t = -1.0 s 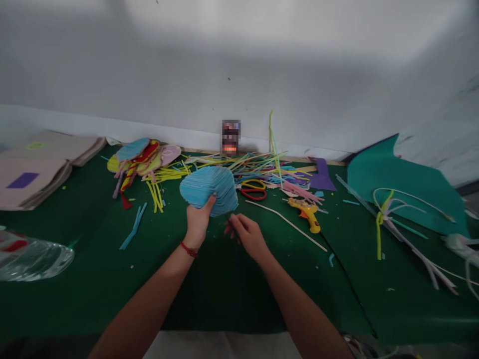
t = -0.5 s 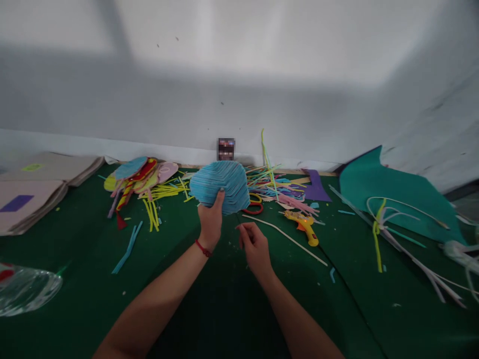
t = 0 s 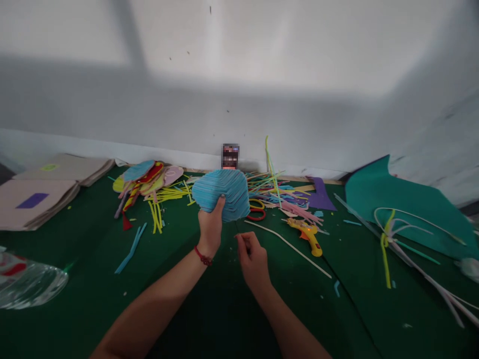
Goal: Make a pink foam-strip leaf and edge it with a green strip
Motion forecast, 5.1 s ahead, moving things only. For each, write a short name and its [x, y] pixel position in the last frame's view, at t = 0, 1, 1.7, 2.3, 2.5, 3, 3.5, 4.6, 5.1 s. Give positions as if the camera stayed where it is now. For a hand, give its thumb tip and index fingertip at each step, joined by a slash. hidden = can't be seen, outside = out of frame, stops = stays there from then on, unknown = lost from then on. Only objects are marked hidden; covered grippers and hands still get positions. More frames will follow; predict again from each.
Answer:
blue and pink leaf with a thin stem: [222, 193] [227, 199] [223, 197] [222, 200] [222, 197] [220, 196] [221, 202] [218, 229] [220, 240]
left hand: [224, 195]/[221, 194] [230, 199]/[228, 199] [227, 202]/[224, 202] [227, 200]/[222, 198] [229, 201]/[224, 198] [224, 202]/[222, 202] [225, 201]/[225, 199] [217, 230]/[216, 230] [218, 249]/[220, 245]
right hand: [238, 237]/[238, 244] [237, 240]/[236, 248] [240, 237]/[237, 248] [235, 236]/[235, 245] [235, 237]/[235, 246] [233, 236]/[232, 244] [235, 232]/[233, 242] [234, 265]/[233, 281] [256, 252]/[254, 258]

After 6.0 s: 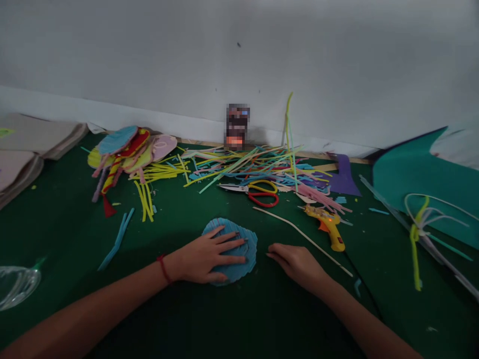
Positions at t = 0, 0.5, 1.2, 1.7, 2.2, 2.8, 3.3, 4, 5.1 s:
right hand: [270, 254]/[269, 258] [271, 255]/[272, 260] [281, 257]/[275, 262] [282, 260]/[272, 263] [281, 257]/[274, 261] [283, 265]/[273, 267] [284, 265]/[273, 267] [282, 271]/[270, 272] [279, 260]/[271, 262]

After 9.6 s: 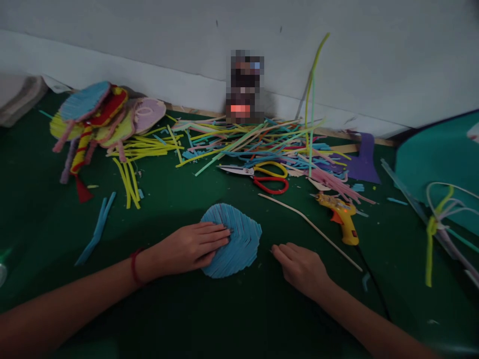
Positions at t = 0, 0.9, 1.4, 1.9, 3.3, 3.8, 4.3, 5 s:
blue and pink leaf with a thin stem: [230, 240] [270, 215] [256, 239] [280, 205] [211, 246] stops
scissors with red and yellow handles: [255, 175] [255, 175] [255, 175] [255, 175] [255, 175] [255, 175] [253, 175] [289, 218]
left hand: [216, 253]/[233, 242] [182, 232]/[191, 201] [145, 209]/[175, 182] [158, 208]/[184, 190] [225, 335]/[251, 303] unknown
right hand: [282, 252]/[272, 254] [317, 254]/[308, 254] [334, 300]/[325, 294] [338, 281]/[322, 270] [264, 257]/[259, 255] [336, 209]/[330, 208] [259, 183]/[263, 172] [275, 220]/[279, 223]

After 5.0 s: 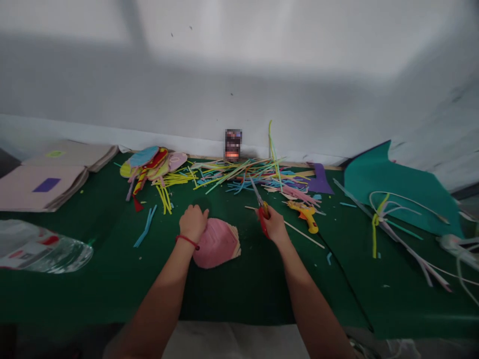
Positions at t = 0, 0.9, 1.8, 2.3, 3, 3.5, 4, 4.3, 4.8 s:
blue and pink leaf with a thin stem: [216, 242] [218, 235] [232, 196] [226, 199] [196, 172] [205, 181] [214, 187] stops
scissors with red and yellow handles: [260, 204] [260, 225] [302, 210] [293, 213] [283, 217] [263, 219] [277, 215] [280, 216] [283, 216]
left hand: [207, 210]/[201, 214] [219, 212]/[211, 211] [217, 205]/[232, 198] [233, 207]/[237, 203] [205, 178]/[200, 171] [215, 189]/[212, 178] [224, 195]/[223, 186] stops
right hand: [255, 209]/[260, 216] [250, 235]/[249, 227] [263, 210]/[267, 208] [261, 212]/[261, 207] [252, 213]/[244, 221] [242, 218]/[241, 225] [250, 212]/[246, 221] [252, 212]/[247, 222] [253, 211]/[250, 224]

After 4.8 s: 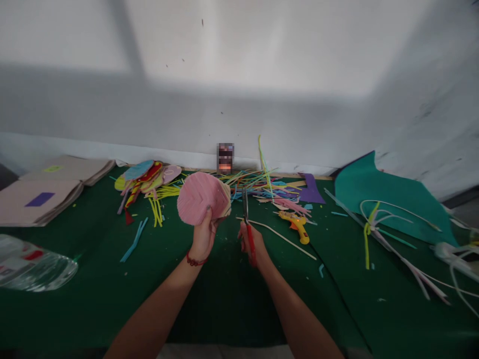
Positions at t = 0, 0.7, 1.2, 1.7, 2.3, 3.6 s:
left hand: [212, 206]/[211, 198] [214, 208]/[212, 199] [213, 208]/[213, 200] [213, 207]/[209, 198] [214, 208]/[211, 198] [222, 211]/[230, 211]

